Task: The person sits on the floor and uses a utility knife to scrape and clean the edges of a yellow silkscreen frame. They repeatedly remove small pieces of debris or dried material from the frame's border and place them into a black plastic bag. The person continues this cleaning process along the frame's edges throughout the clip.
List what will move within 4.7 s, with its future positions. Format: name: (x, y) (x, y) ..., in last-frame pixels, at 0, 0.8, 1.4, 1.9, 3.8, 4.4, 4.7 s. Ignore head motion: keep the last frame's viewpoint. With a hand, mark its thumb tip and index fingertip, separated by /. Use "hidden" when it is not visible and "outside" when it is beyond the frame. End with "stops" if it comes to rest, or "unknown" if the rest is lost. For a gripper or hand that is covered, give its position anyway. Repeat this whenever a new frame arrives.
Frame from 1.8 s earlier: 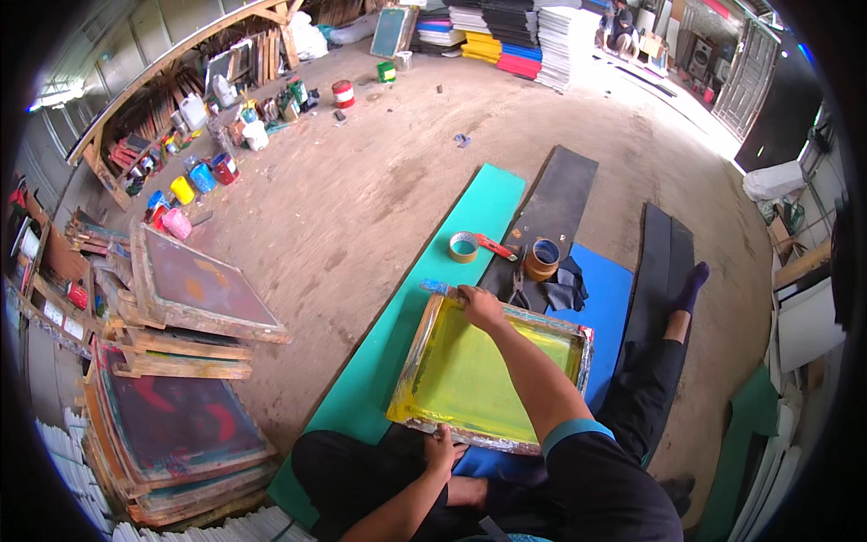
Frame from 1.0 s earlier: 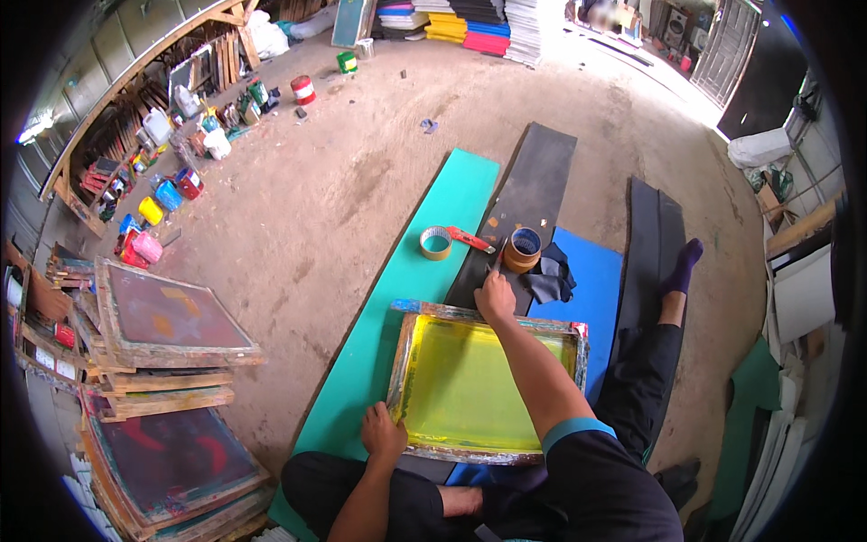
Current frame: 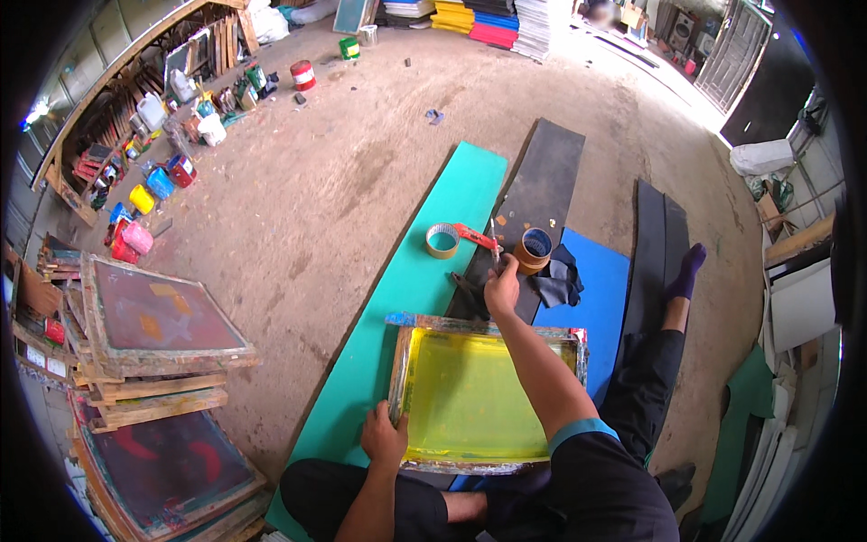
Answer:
red-handled screwdriver: (496, 255) (497, 366) (483, 387) (475, 390) (430, 359) (425, 361) (423, 372)
left hand: (406, 418)/(384, 404) (404, 404)/(384, 398) (410, 403)/(399, 402) (406, 405)/(398, 403) (423, 395)/(403, 377) (420, 393)/(404, 372) (423, 404)/(412, 382)
right hand: (491, 272)/(503, 261) (504, 376)/(511, 365) (494, 397)/(501, 386) (488, 399)/(496, 385) (447, 369)/(444, 359) (444, 369)/(441, 359) (442, 378)/(438, 369)

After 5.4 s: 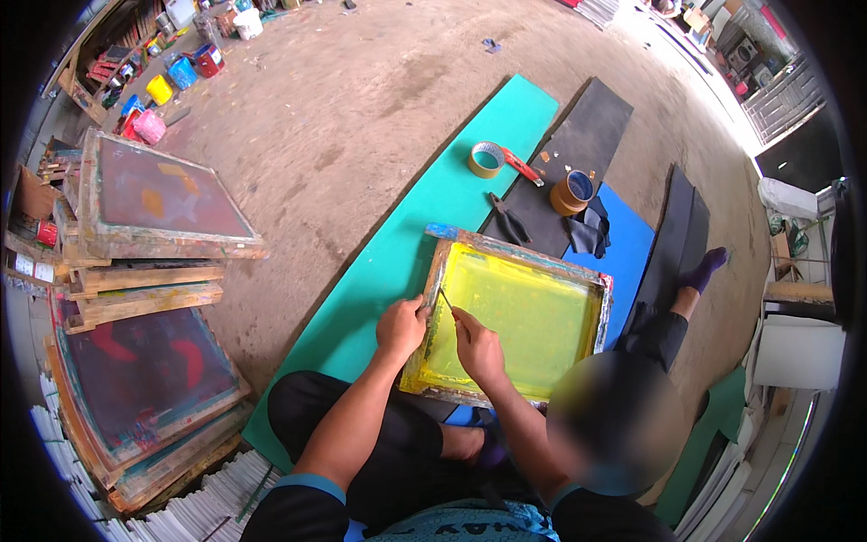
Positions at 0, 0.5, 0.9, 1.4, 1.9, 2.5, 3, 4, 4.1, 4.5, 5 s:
red-handled screwdriver: (450, 306) (448, 302) (446, 307) (445, 294) (444, 306) (461, 311) (442, 351) (465, 349) (469, 342) (479, 325) (493, 338)
left hand: (427, 310)/(420, 298) (426, 309)/(419, 298) (426, 310)/(419, 297) (426, 310)/(419, 298) (427, 306)/(420, 295) (426, 299)/(419, 293) (413, 329)/(405, 322) (421, 337)/(411, 321) (421, 336)/(409, 314) (425, 331)/(412, 307) (429, 315)/(416, 295)
right hand: (459, 324)/(458, 311) (455, 317)/(454, 305) (452, 327)/(451, 312) (442, 316)/(446, 297) (446, 326)/(448, 306) (458, 321)/(469, 316) (450, 365)/(447, 346) (463, 359)/(470, 350) (469, 352)/(473, 343) (479, 336)/(483, 328) (506, 242)/(516, 229)

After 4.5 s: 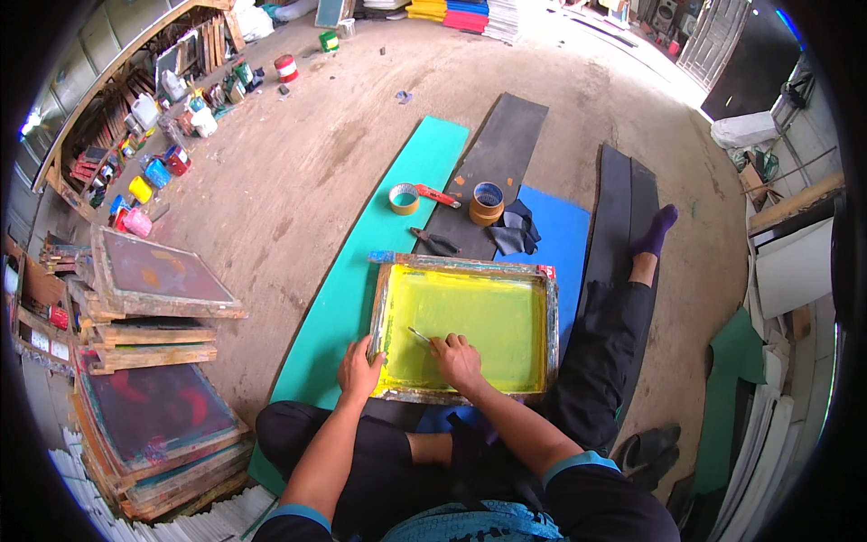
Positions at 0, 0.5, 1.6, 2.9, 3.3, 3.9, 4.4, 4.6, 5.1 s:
red-handled screwdriver: (425, 339) (445, 350) stops
red utility knife: (438, 196) (438, 196) (439, 262) (447, 316) (436, 314) (416, 322) (413, 324) (411, 330) (403, 343)
left hand: (383, 355)/(369, 337) (384, 341)/(370, 326) (396, 334)/(377, 316) (441, 313)/(443, 320) (427, 303)/(433, 308) (414, 315)/(415, 315) (409, 316)/(412, 321) (408, 323)/(410, 328) (399, 336)/(404, 342)
right hand: (434, 351)/(436, 343) (438, 263)/(445, 250) (458, 249)/(465, 255) (453, 340)/(448, 327) (450, 340)/(441, 329) (430, 344)/(428, 349) (425, 347)/(422, 352) (422, 352)/(419, 357) (415, 363)/(408, 357)

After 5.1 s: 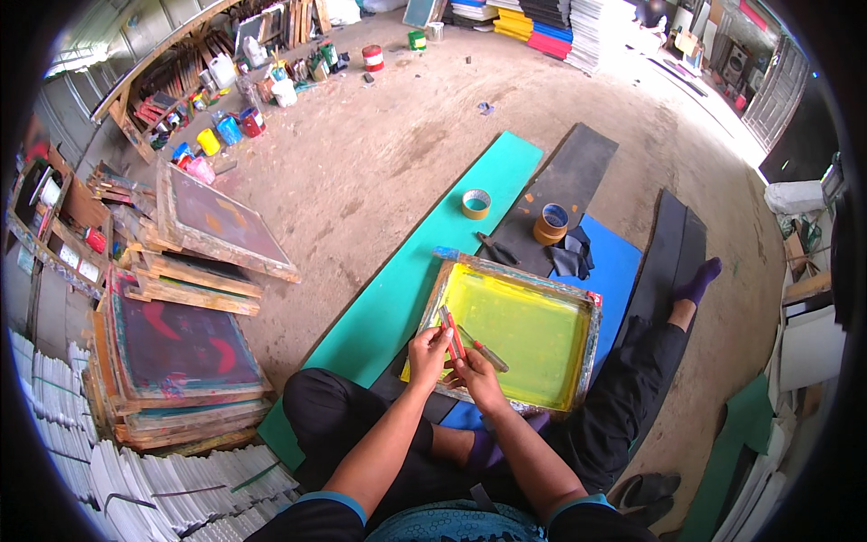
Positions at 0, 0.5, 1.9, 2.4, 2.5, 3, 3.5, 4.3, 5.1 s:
red utility knife: (452, 336) (453, 338) (449, 327) (457, 332) (466, 323) (461, 280) (454, 287) (463, 293) (463, 298)
left hand: (449, 329)/(451, 336) (451, 331)/(450, 335) (434, 318)/(456, 327) (449, 332)/(463, 327) (444, 331)/(449, 325) (429, 329)/(425, 318) stops
right hand: (457, 359)/(451, 352) (456, 358)/(452, 359) (457, 351)/(453, 354) (462, 344)/(462, 339) (467, 334)/(469, 328) (465, 285)/(462, 269) (458, 298)/(456, 285) (467, 298)/(469, 286) (465, 303)/(467, 292)

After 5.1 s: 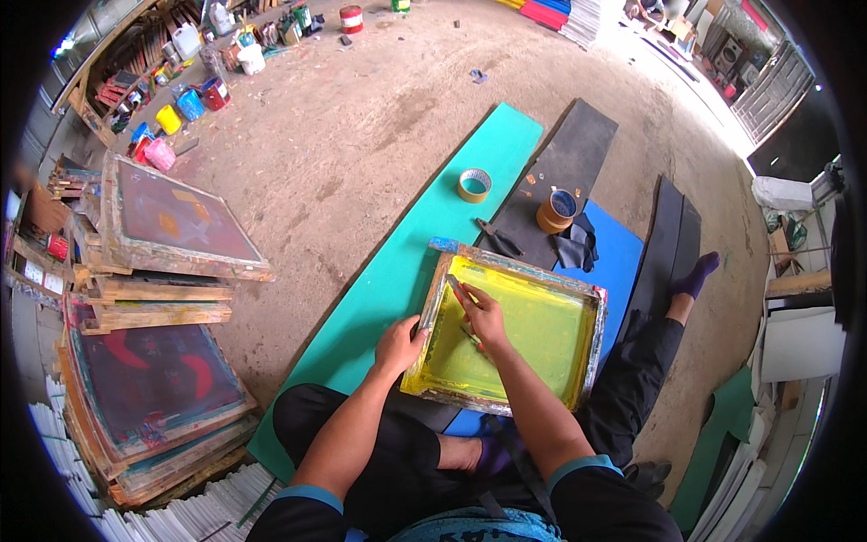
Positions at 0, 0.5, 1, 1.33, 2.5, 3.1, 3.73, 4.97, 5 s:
red utility knife: (461, 293) (464, 287) (459, 293) (459, 293) (445, 279) (494, 288) (499, 292) (469, 309) (473, 309)
left hand: (426, 331)/(416, 317) (426, 331)/(416, 317) (425, 331)/(416, 317) (425, 331)/(416, 317) (423, 330)/(415, 317) (442, 278)/(434, 269) (431, 270)/(427, 270) (368, 292)/(365, 286) (374, 295)/(371, 288)
right hand: (463, 299)/(464, 285) (466, 294)/(466, 279) (464, 302)/(465, 286) (464, 301)/(462, 286) (453, 286)/(452, 271) (494, 300)/(498, 291) (497, 303)/(501, 295) (465, 325)/(480, 314) (468, 325)/(484, 315)

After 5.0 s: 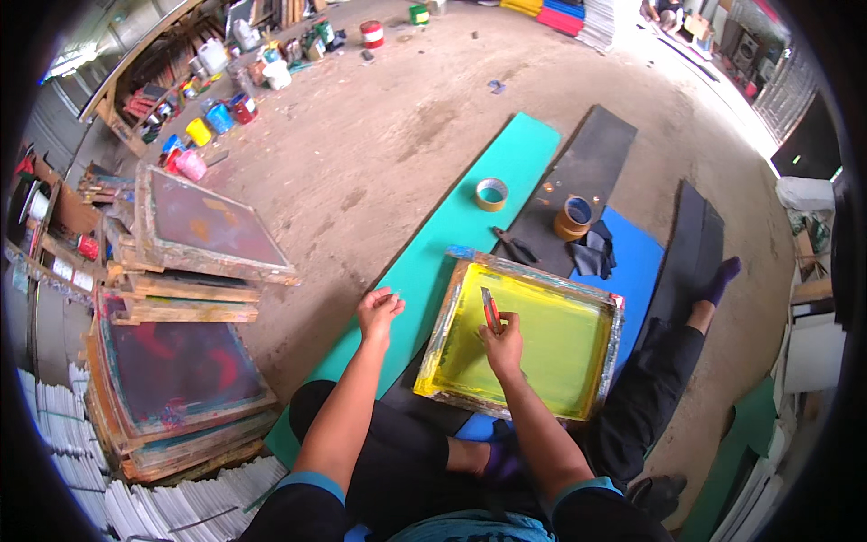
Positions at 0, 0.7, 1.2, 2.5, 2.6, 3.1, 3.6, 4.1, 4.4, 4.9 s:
red utility knife: (490, 310) (523, 330) (523, 330) (523, 330) (523, 330) (523, 330) hidden hidden hidden hidden
left hand: (396, 295)/(393, 289) (457, 320)/(461, 322) (362, 331)/(371, 336) (365, 319)/(377, 323) (360, 318)/(372, 323) (345, 310)/(361, 312) (335, 328)/(349, 331) (311, 347)/(309, 343) (148, 394)/(142, 380) unknown
right hand: (486, 327)/(502, 317) (471, 320)/(472, 311) (375, 321)/(378, 321) (373, 321)/(374, 315) (370, 321)/(370, 316) (381, 317)/(382, 315) (383, 332)/(383, 329) (324, 343)/(324, 332) (152, 393)/(153, 386) unknown

